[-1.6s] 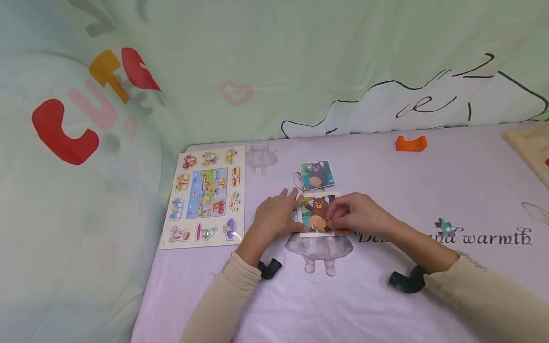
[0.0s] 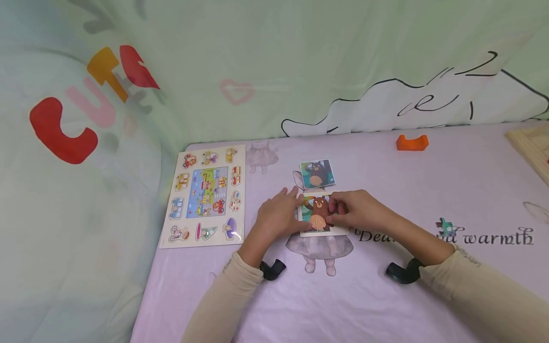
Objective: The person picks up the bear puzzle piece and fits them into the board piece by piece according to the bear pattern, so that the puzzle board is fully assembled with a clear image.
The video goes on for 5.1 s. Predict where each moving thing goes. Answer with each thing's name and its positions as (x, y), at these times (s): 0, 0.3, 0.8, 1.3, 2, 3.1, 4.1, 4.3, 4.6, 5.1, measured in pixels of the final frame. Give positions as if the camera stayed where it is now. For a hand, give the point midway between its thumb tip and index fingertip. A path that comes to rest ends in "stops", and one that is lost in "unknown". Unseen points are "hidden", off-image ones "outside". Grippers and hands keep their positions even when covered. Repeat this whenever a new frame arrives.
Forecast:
right hand: (342, 217) (342, 218) (342, 218) (342, 218) (342, 218) (342, 217) (342, 218) (342, 217) (343, 216) (363, 214)

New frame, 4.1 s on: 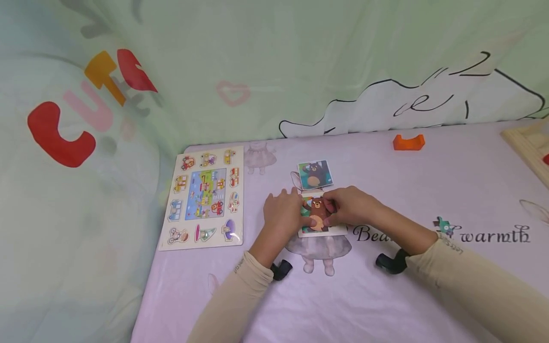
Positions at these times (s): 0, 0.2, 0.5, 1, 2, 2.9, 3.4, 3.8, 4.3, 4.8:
teal corner puzzle piece: (443, 225) (443, 225) (443, 225) (443, 225) (443, 225) (443, 225) (442, 225) (439, 226) (404, 217) (358, 220)
right hand: (340, 218) (339, 217) (340, 216) (360, 214) (434, 222) (450, 222) (450, 223) (447, 222) (415, 214) (371, 216)

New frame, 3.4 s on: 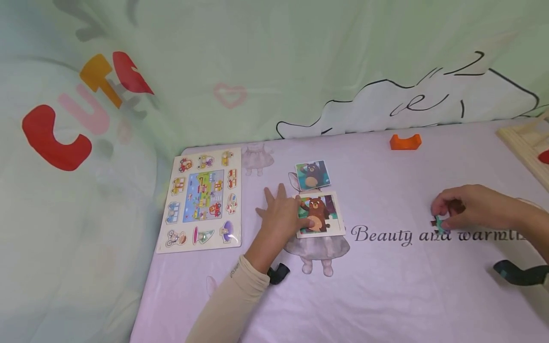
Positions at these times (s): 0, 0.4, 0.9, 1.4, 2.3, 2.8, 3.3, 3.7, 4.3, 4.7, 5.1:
teal corner puzzle piece: (439, 224) (436, 225) (401, 217) (356, 220) (336, 219) (334, 221) stops
right hand: (447, 222) (444, 221) (412, 213) (368, 216) (347, 214) (346, 216) (344, 218) stops

